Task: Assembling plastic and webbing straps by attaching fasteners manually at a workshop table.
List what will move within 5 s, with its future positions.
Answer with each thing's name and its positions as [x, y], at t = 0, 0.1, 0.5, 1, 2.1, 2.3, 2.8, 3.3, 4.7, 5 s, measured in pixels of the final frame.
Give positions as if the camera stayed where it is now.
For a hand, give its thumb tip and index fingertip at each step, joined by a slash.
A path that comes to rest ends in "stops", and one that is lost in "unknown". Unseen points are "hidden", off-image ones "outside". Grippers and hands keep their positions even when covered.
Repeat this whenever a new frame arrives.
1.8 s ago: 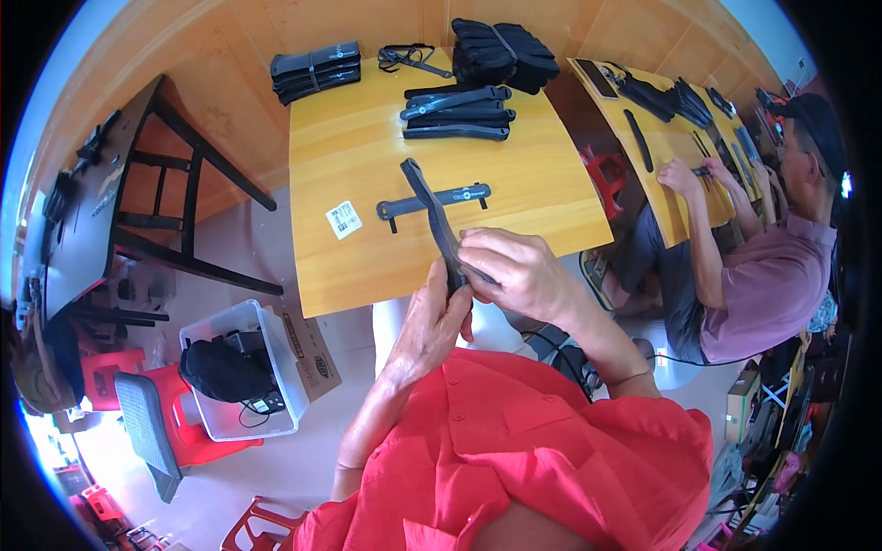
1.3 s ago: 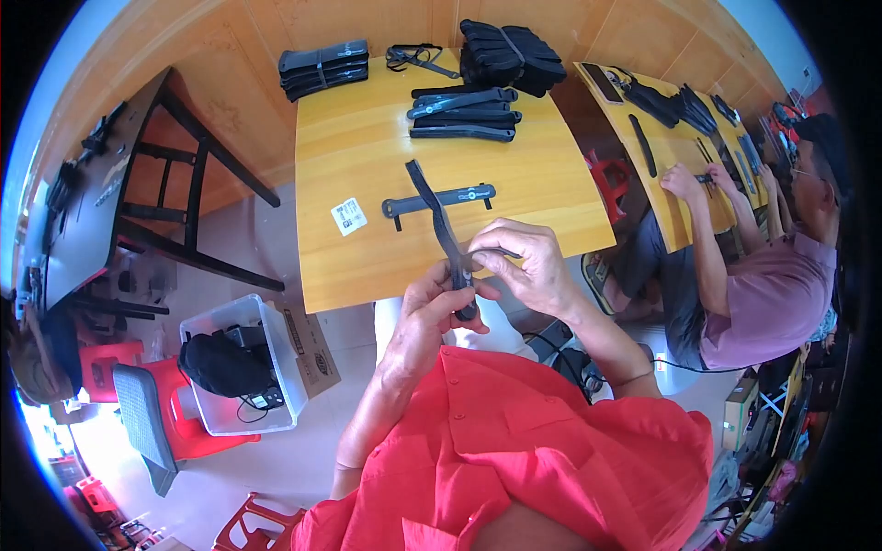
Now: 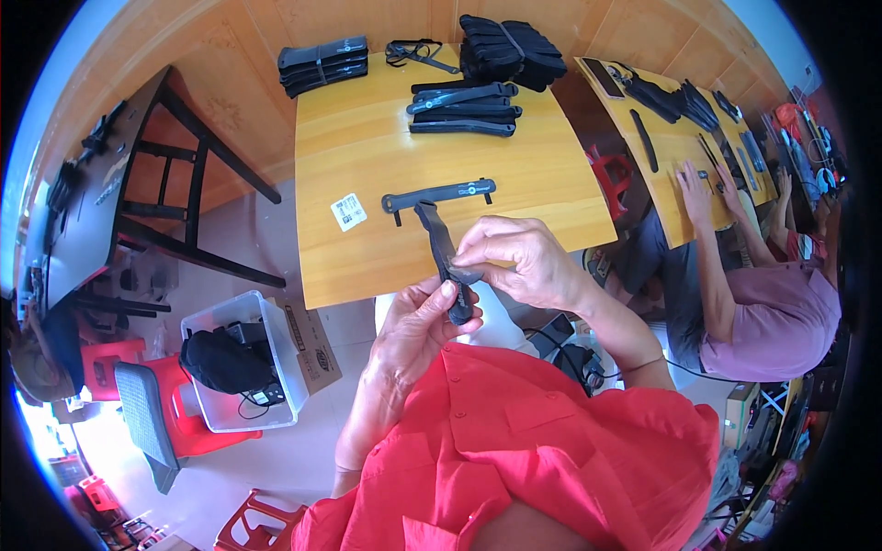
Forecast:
black plastic and webbing strap: [444, 259] [446, 263] [441, 267] [452, 270] [443, 296] [450, 298] [432, 287] [428, 284] [424, 278] [427, 267]
left hand: [444, 280]/[467, 280] [448, 283]/[471, 283] [457, 290]/[472, 287] [456, 292]/[476, 295] [431, 288]/[452, 303] [449, 301]/[459, 307] [465, 319]/[460, 315] [462, 321]/[456, 314] [447, 319]/[445, 313] [445, 314]/[442, 304]
right hand: [475, 274]/[460, 263] [477, 274]/[463, 265] [477, 279]/[462, 270] [480, 281]/[471, 271] [466, 290]/[444, 269] [468, 297]/[447, 277] [471, 307]/[453, 287] [468, 300]/[457, 288] stops

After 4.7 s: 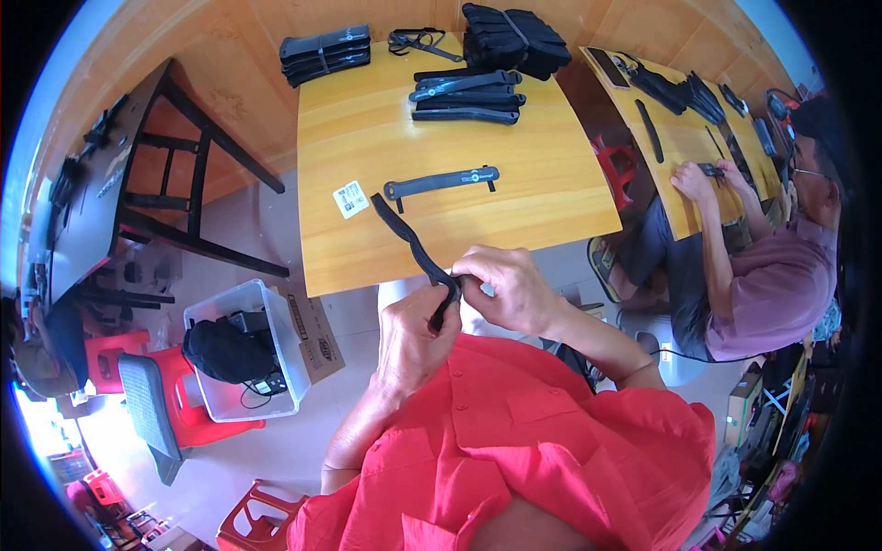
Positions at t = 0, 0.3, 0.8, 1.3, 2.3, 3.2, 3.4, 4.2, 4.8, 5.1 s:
black plastic and webbing strap: [426, 263] [429, 252] [435, 248] [437, 244] [428, 239] [443, 271] [440, 286] [432, 253] [430, 300] [427, 275]
left hand: [449, 306]/[447, 299] [447, 300]/[444, 289] [449, 308]/[449, 299] [451, 307]/[453, 298] [441, 294]/[442, 280] [421, 300]/[442, 299] [413, 311]/[439, 313] [432, 306]/[434, 313] [410, 302]/[427, 325] [415, 290]/[436, 309]
right hand: [466, 285]/[460, 273] [465, 283]/[455, 270] [468, 290]/[460, 283] [466, 288]/[462, 283] [457, 269]/[454, 257] [456, 262]/[450, 268] [460, 269]/[451, 275] [439, 290]/[449, 281] [452, 264]/[466, 296] [440, 272]/[441, 270]

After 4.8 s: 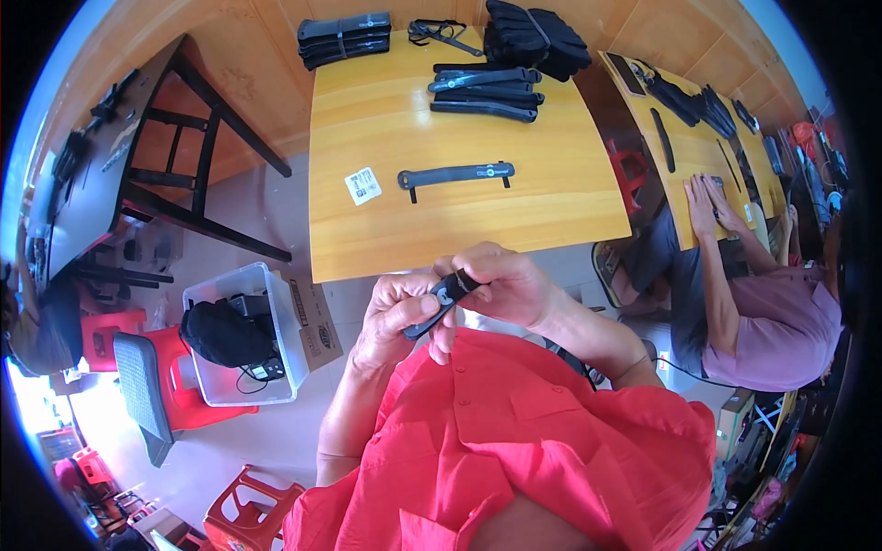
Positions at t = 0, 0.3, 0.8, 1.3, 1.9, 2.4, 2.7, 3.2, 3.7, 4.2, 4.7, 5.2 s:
black plastic and webbing strap: [446, 293] [444, 267] [444, 221] [412, 229] [407, 238] [409, 234] [408, 233] [412, 227] [413, 231] [418, 231] [425, 243] [434, 246]
left hand: [426, 294]/[442, 319] [430, 282]/[450, 303] [442, 283]/[448, 262] [443, 278]/[450, 257] [444, 273]/[445, 260] [452, 277]/[448, 265] [450, 275]/[450, 265] [436, 266]/[443, 258] [436, 265]/[446, 259] [442, 273]/[448, 265] [432, 273]/[445, 270] [447, 296]/[452, 289]
right hand: [471, 258]/[483, 291] [457, 265]/[458, 263] [465, 265]/[465, 255] [462, 266]/[459, 254] [467, 270]/[465, 262] [471, 270]/[469, 263] [463, 269]/[463, 260] [456, 246]/[456, 238] [457, 263]/[455, 247] [460, 249]/[461, 239] [458, 270]/[460, 243] [459, 294]/[462, 277]

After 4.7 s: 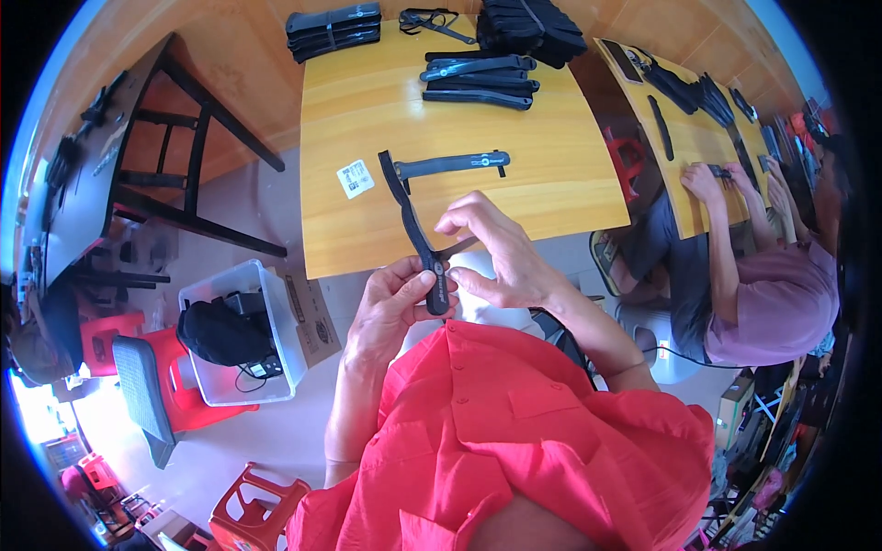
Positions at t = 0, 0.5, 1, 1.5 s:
black plastic and webbing strap: [418, 237] [427, 240] [455, 235] [447, 328]
left hand: [426, 268]/[440, 265] [441, 291]/[447, 284] [442, 286]/[445, 298] [392, 366]/[389, 367]
right hand: [453, 264]/[453, 237] [454, 288]/[457, 271] [447, 290]/[465, 280] [522, 311]/[548, 307]

